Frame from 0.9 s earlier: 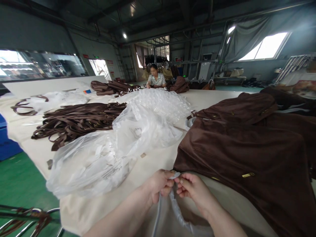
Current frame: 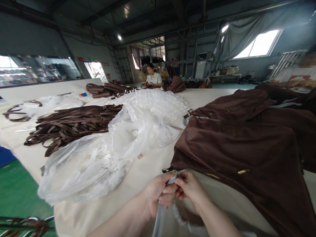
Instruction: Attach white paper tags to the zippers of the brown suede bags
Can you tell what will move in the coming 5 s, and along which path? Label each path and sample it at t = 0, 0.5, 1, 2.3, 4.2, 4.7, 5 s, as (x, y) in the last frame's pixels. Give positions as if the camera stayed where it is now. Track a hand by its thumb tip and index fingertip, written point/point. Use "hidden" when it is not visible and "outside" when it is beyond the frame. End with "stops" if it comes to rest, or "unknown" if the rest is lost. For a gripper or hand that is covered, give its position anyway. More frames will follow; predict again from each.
brown suede bag: (238, 154) (238, 154) (238, 154) (238, 154) (222, 150) (192, 153) (197, 161)
white strap wrapping: (177, 213) (178, 210) (181, 216) (179, 211) (178, 213) (135, 194) (135, 194)
left hand: (174, 173)/(181, 184) (177, 175)/(179, 187) (173, 187)/(177, 187) (173, 174)/(174, 182) (179, 175)/(173, 160) (146, 160)/(144, 151) (159, 163)/(157, 152)
right hand: (172, 178)/(175, 183) (184, 178)/(184, 181) (182, 163)/(185, 188) (175, 174)/(176, 183) (194, 185)/(197, 183) (188, 234)/(190, 229) (288, 169)/(280, 173)

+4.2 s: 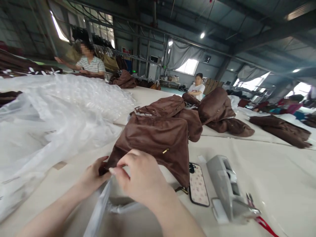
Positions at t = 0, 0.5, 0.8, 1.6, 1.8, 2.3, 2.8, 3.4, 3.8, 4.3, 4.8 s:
brown suede bag: (153, 140) (131, 147) (131, 152) (130, 148) stops
white strap wrapping: (113, 207) (42, 219) stops
small white paper tag: hidden hidden hidden (167, 154) (135, 167) (121, 162) (133, 164) (136, 164) (136, 163) (138, 163) (140, 163)
left hand: (114, 170)/(110, 159) (67, 167)/(65, 157) (83, 164)/(82, 153) (143, 163)/(145, 171) (132, 155)/(140, 172) (125, 156)/(125, 159) (135, 161)/(134, 165) (135, 166)/(136, 170) (137, 164)/(140, 168) (138, 162)/(140, 167) (135, 163)/(140, 165)
right hand: (113, 170)/(119, 168) (92, 206)/(99, 203) (177, 143)/(176, 146) (175, 159)/(171, 157) (143, 171)/(135, 173) (145, 157)/(146, 161) (147, 167)/(145, 163) (144, 165)/(141, 168) (142, 166)/(139, 168) (142, 167)/(139, 169) (140, 164)/(140, 168)

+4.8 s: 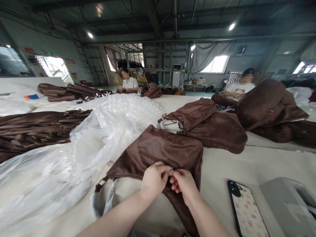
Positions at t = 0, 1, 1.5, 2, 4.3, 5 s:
left hand: (166, 170)/(171, 174) (168, 170)/(172, 172) (170, 175)/(173, 177) (174, 174)/(171, 177) (167, 175)/(169, 177) (164, 173)/(168, 168)
right hand: (171, 172)/(171, 176) (169, 168)/(170, 175) (171, 166)/(175, 177) (168, 170)/(170, 182) (228, 186)/(228, 185) (170, 172)/(172, 176)

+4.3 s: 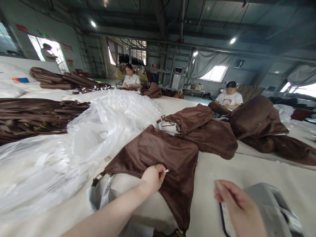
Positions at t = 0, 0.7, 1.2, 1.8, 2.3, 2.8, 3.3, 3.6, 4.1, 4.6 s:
small white paper tag: (165, 171) (166, 170) (167, 173) (169, 172) (169, 169) (169, 169) (169, 171) (166, 181) (166, 176) (167, 172)
left hand: (163, 174)/(165, 176) (161, 172)/(165, 168) (164, 176)/(167, 177) (164, 177)/(169, 177) (165, 172)/(165, 174) (166, 172)/(169, 171) (165, 175)/(170, 174) (161, 166)/(164, 165) (166, 167)/(168, 167) (168, 165)/(167, 164)
right hand: (219, 186)/(218, 186) (167, 171)/(169, 175) (166, 177)/(166, 178) (167, 176)/(169, 178) (172, 171)/(172, 175) (171, 171)/(172, 177) (173, 167)/(170, 175) (168, 175)/(168, 180) (167, 177)/(165, 179) (170, 177)/(167, 177)

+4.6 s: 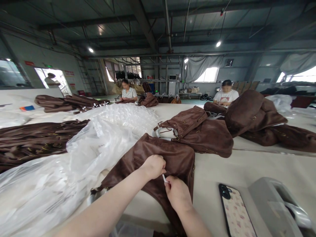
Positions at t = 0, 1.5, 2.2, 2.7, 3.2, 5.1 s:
brown suede bag: (154, 161) (154, 160) (154, 158) (152, 161) (155, 162) (122, 130)
small white paper tag: (164, 178) (168, 174) (162, 170) hidden hidden hidden
left hand: (165, 172)/(164, 170) (165, 174)/(167, 173) (148, 148)/(143, 140) (150, 149)/(143, 142) (151, 151)/(145, 143) (121, 82)/(127, 88)
right hand: (168, 183)/(165, 184) (172, 178)/(172, 182) (165, 174)/(163, 172) (164, 171)/(163, 174) (170, 176)/(169, 180) (203, 173)/(199, 178)

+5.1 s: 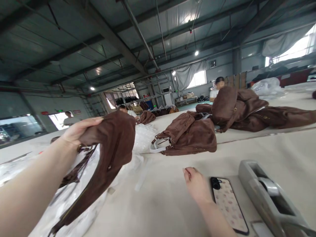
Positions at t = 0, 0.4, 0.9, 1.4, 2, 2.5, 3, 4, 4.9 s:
brown suede bag: (110, 148) (149, 182) (147, 188) (159, 165) (164, 170) (156, 166) (156, 166) (163, 170) (157, 168)
long white paper strip: hidden hidden hidden hidden hidden (131, 161) (160, 191) (105, 200) (132, 213)
left hand: (102, 118)/(109, 119) (164, 206)/(172, 199) (126, 181)/(120, 185) (145, 166)/(147, 157) (140, 173)/(139, 169) (132, 160)/(131, 166) (158, 175)/(163, 190) (125, 190)/(130, 195) (145, 204)/(150, 208)
right hand: (186, 170)/(185, 175) (189, 165)/(183, 172) (179, 175)/(184, 172) unknown

